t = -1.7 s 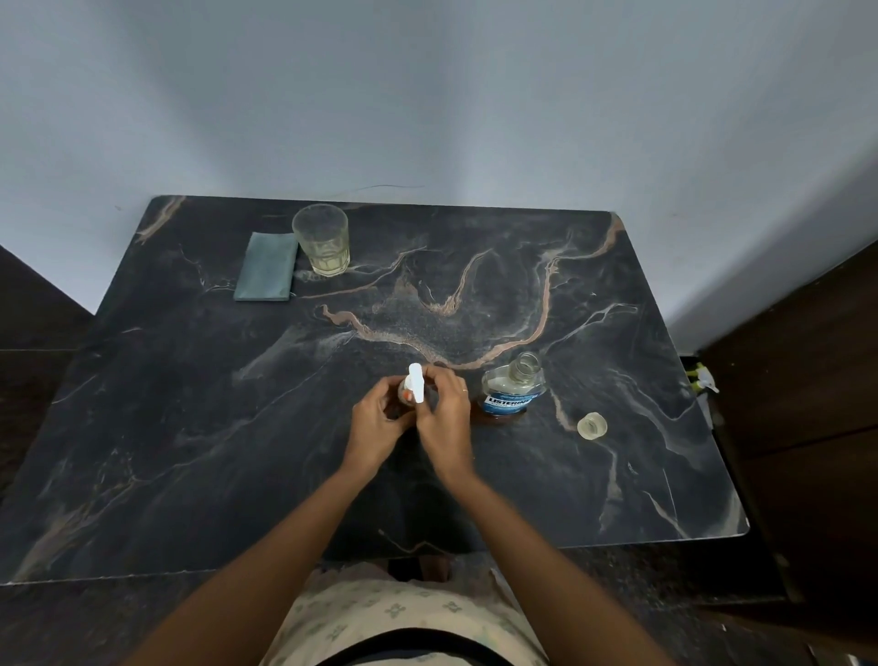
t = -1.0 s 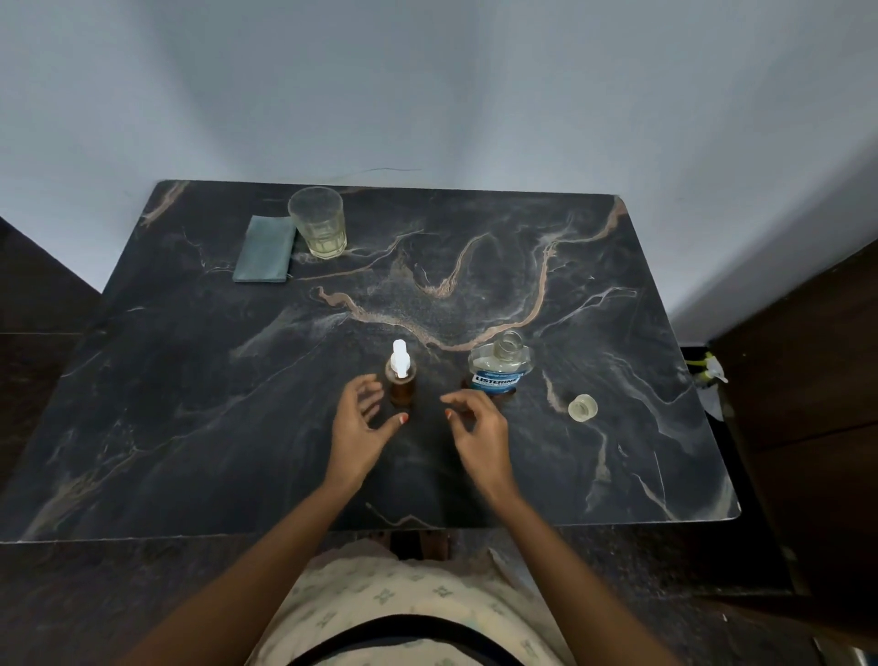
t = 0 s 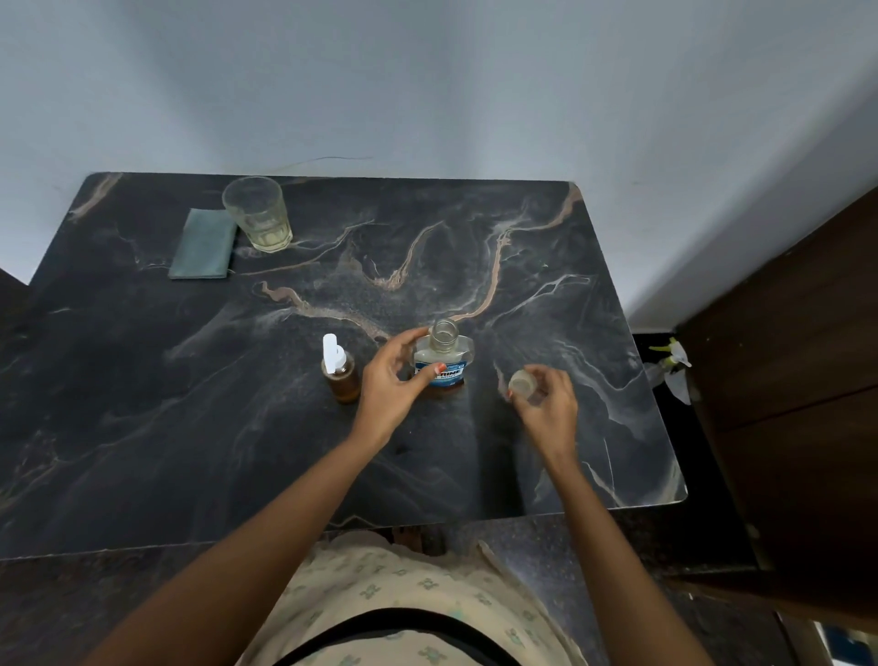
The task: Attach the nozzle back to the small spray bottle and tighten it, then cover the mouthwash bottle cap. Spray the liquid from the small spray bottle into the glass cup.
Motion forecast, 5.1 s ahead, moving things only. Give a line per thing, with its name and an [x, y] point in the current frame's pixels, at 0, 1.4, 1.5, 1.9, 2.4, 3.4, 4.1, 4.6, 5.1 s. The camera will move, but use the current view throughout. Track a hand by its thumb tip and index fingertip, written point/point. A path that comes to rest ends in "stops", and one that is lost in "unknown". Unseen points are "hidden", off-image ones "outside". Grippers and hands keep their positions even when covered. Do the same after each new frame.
translucent mouthwash cap: [523, 384] [441, 336] stops
clear glass cup: [259, 216] [259, 216] [259, 216] [259, 216] [259, 216] [259, 216] [259, 216] [260, 210] [259, 235]
left hand: [442, 369]/[430, 327] [443, 366]/[428, 330] [443, 367]/[428, 328] [443, 367]/[427, 330] [444, 366]/[428, 331] [426, 340]/[407, 291] [261, 235]/[225, 198] [264, 228]/[239, 193] [260, 262]/[235, 218]
right hand: [511, 392]/[521, 372] [447, 337]/[424, 319] [437, 334]/[435, 315] [457, 328]/[434, 305] [443, 337]/[430, 308] [426, 285]/[426, 282] [289, 233]/[296, 197] [261, 229]/[272, 194] [263, 251]/[272, 217]

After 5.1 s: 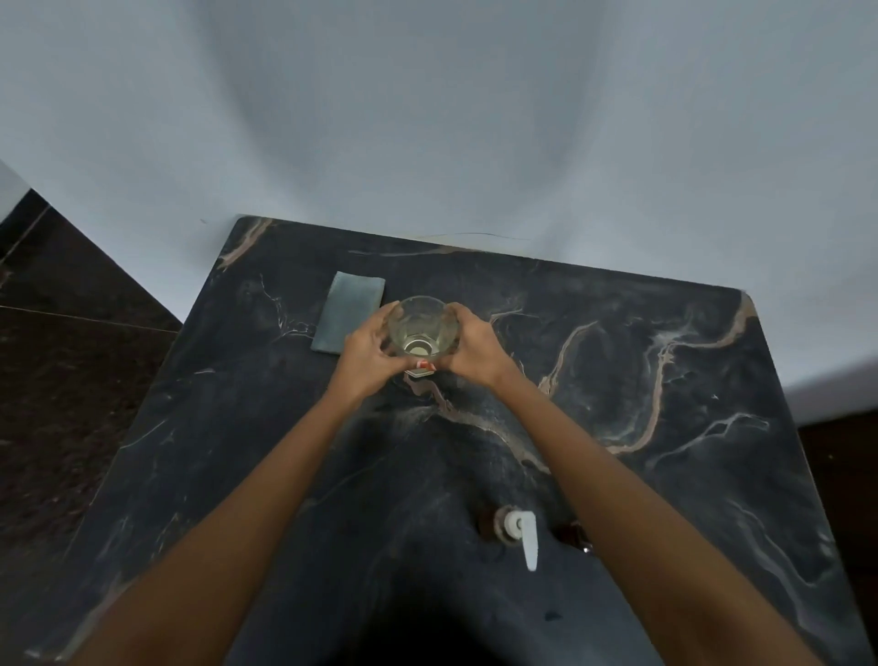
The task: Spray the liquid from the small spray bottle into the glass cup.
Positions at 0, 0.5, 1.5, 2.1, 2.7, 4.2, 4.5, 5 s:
small amber spray bottle with white nozzle: [506, 525] [506, 525] [506, 525] [506, 525] [508, 528] [466, 569] stops
clear glass cup: [423, 334] [403, 445] [405, 531] [404, 530] [403, 542] [404, 536] stops
left hand: [424, 369]/[398, 309] [404, 493]/[377, 409] [394, 587]/[386, 491] [411, 582]/[387, 488] [413, 593]/[390, 502] [414, 588]/[388, 497] stops
right hand: [428, 358]/[439, 316] [399, 480]/[425, 413] [392, 575]/[426, 501] [503, 584]/[493, 563] [493, 552]/[482, 505] [450, 565]/[449, 542] [446, 561]/[448, 527] [450, 559]/[452, 530]

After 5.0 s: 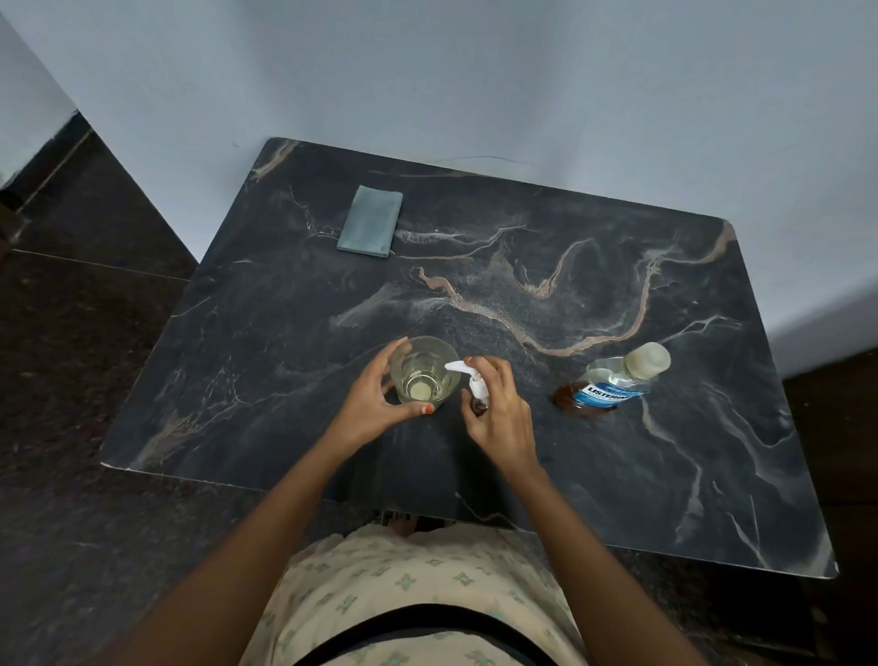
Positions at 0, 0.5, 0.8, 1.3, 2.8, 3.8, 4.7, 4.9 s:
small amber spray bottle with white nozzle: [477, 395] [479, 395] [478, 395] [480, 397] [478, 394] [505, 375] [514, 389] [513, 389]
left hand: [432, 410]/[410, 341] [433, 410]/[410, 341] [431, 411]/[409, 341] [433, 410]/[410, 341] [430, 411]/[408, 341] [430, 411]/[408, 341] [446, 419]/[400, 343] [456, 414]/[396, 349]
right hand: [462, 393]/[466, 357] [462, 393]/[467, 359] [462, 393]/[468, 353] [461, 394]/[469, 354] [461, 392]/[467, 352] [474, 372]/[492, 348] [475, 404]/[507, 369] [472, 410]/[512, 380]

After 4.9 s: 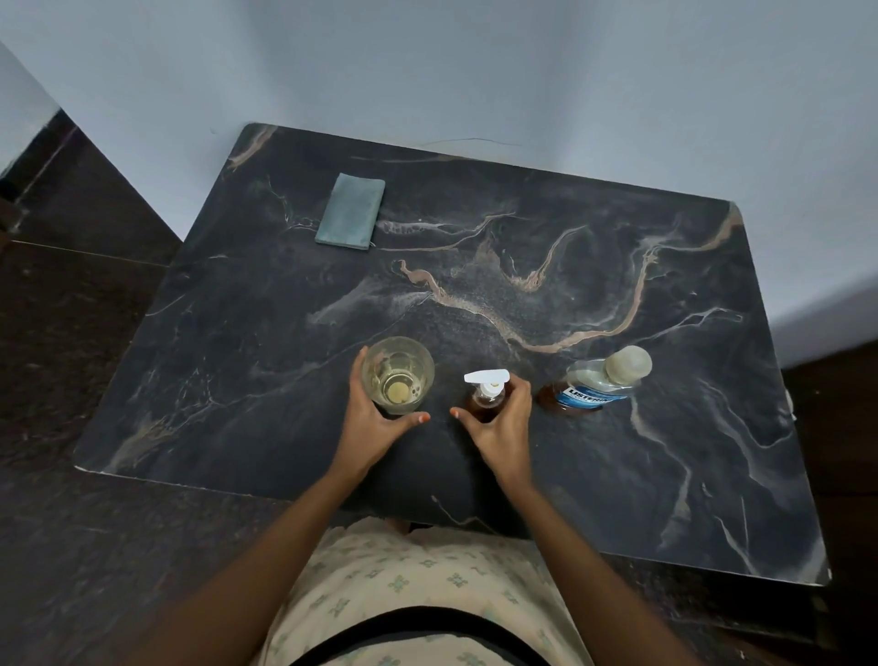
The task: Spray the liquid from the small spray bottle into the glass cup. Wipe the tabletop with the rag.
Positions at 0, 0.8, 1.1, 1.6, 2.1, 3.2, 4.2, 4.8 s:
small amber spray bottle with white nozzle: [486, 395] [489, 293] [491, 234] [495, 209] stops
Listerine mouthwash bottle: [586, 387] [586, 387] [586, 387] [586, 387] [586, 387] [586, 387] [593, 387] [590, 309]
translucent mouthwash cap: [630, 365] [630, 365] [630, 365] [630, 365] [630, 365] [630, 365] [629, 364] [620, 273]
clear glass cup: [398, 375] [402, 287] [409, 223] [412, 194] stops
left hand: [431, 417]/[371, 349] [428, 319]/[383, 270] [435, 252]/[392, 213] [434, 219]/[394, 186] [436, 219]/[392, 185] [454, 344]/[431, 293] [566, 401]/[568, 367] [566, 320]/[565, 292]
right hand: [451, 411]/[491, 381] [469, 317]/[487, 291] [473, 264]/[491, 238] [481, 238]/[499, 211] [480, 236]/[499, 206] [478, 350]/[479, 326] [584, 404]/[607, 375] [581, 327]/[602, 297]

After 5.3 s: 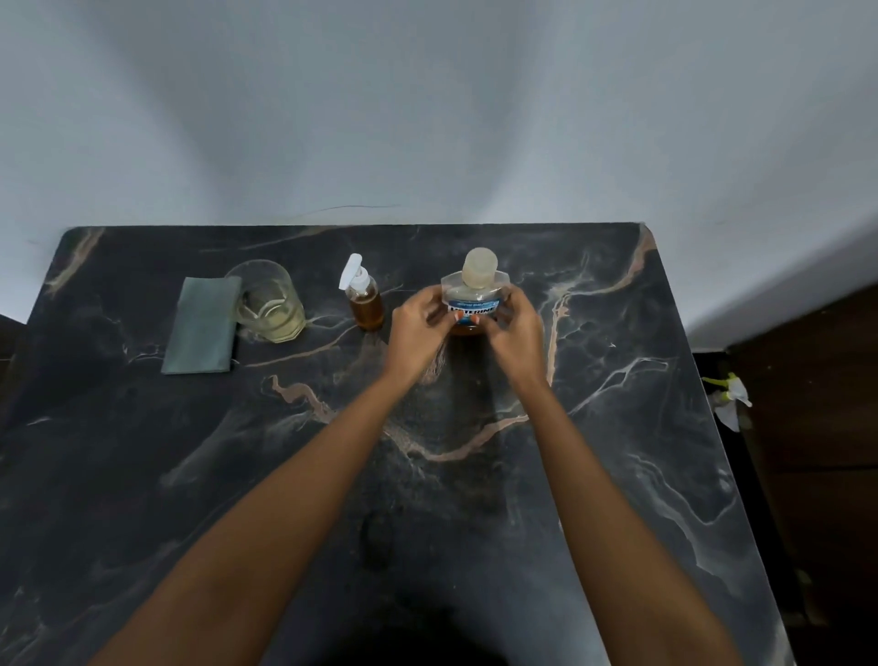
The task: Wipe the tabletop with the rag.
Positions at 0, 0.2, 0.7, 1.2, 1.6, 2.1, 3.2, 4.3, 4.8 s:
folded grey-green rag: [202, 325] [202, 325] [202, 325] [202, 325] [202, 325] [202, 325] [190, 374] [379, 599] [381, 600]
left hand: [457, 314]/[451, 287] [453, 304]/[447, 279] [451, 304]/[447, 276] [421, 367]/[414, 334] [305, 398]/[306, 371] [181, 356]/[166, 328] [171, 382]/[168, 377] [355, 611]/[352, 587] [299, 583]/[287, 536]
right hand: [475, 317]/[491, 289] [474, 308]/[489, 278] [476, 309]/[496, 277] [460, 360]/[467, 340] [344, 395]/[346, 375] [214, 367]/[217, 350] [211, 390]/[204, 380] [405, 614]/[399, 601] [320, 624]/[365, 551]

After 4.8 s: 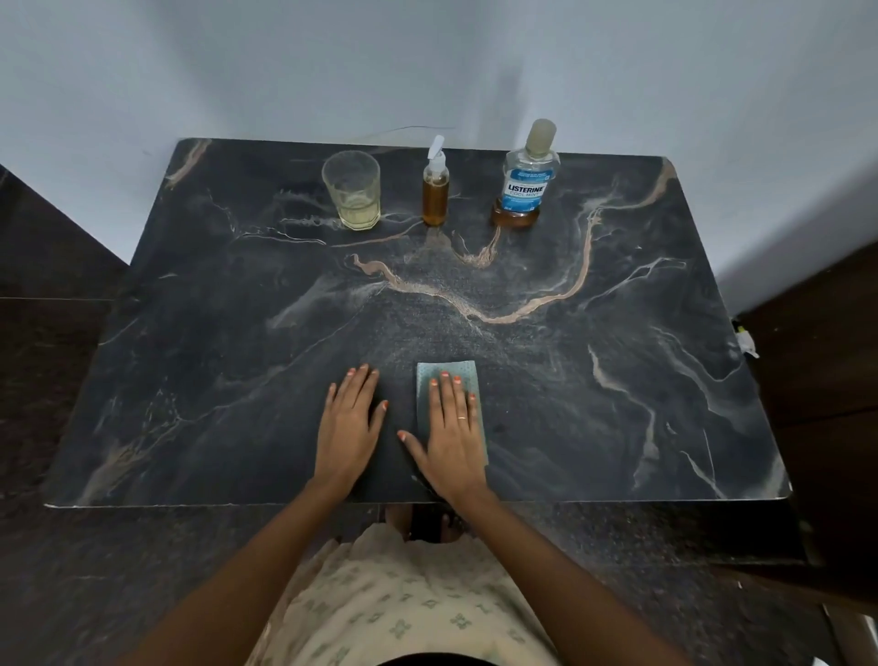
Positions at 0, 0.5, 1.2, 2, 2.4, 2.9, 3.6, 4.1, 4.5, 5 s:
folded grey-green rag: [450, 412] [504, 394] [419, 384] [499, 339] [415, 352] [517, 328] [435, 335] [486, 311] [353, 311] [498, 291]
left hand: [381, 401]/[371, 367] [368, 393]/[352, 356] [361, 392]/[352, 357] [362, 391]/[353, 356] [361, 392]/[352, 360] [363, 391]/[347, 356] [362, 392]/[349, 360] [362, 391]/[348, 357] [362, 393]/[350, 364] [363, 391]/[348, 357]
right hand: [402, 426]/[436, 376] [476, 400]/[497, 367] [396, 384]/[403, 349] [483, 331]/[498, 305] [399, 358]/[402, 325] [498, 320]/[514, 296] [421, 353]/[420, 325] [469, 304]/[477, 279] [340, 318]/[329, 292] [490, 295]/[488, 269]

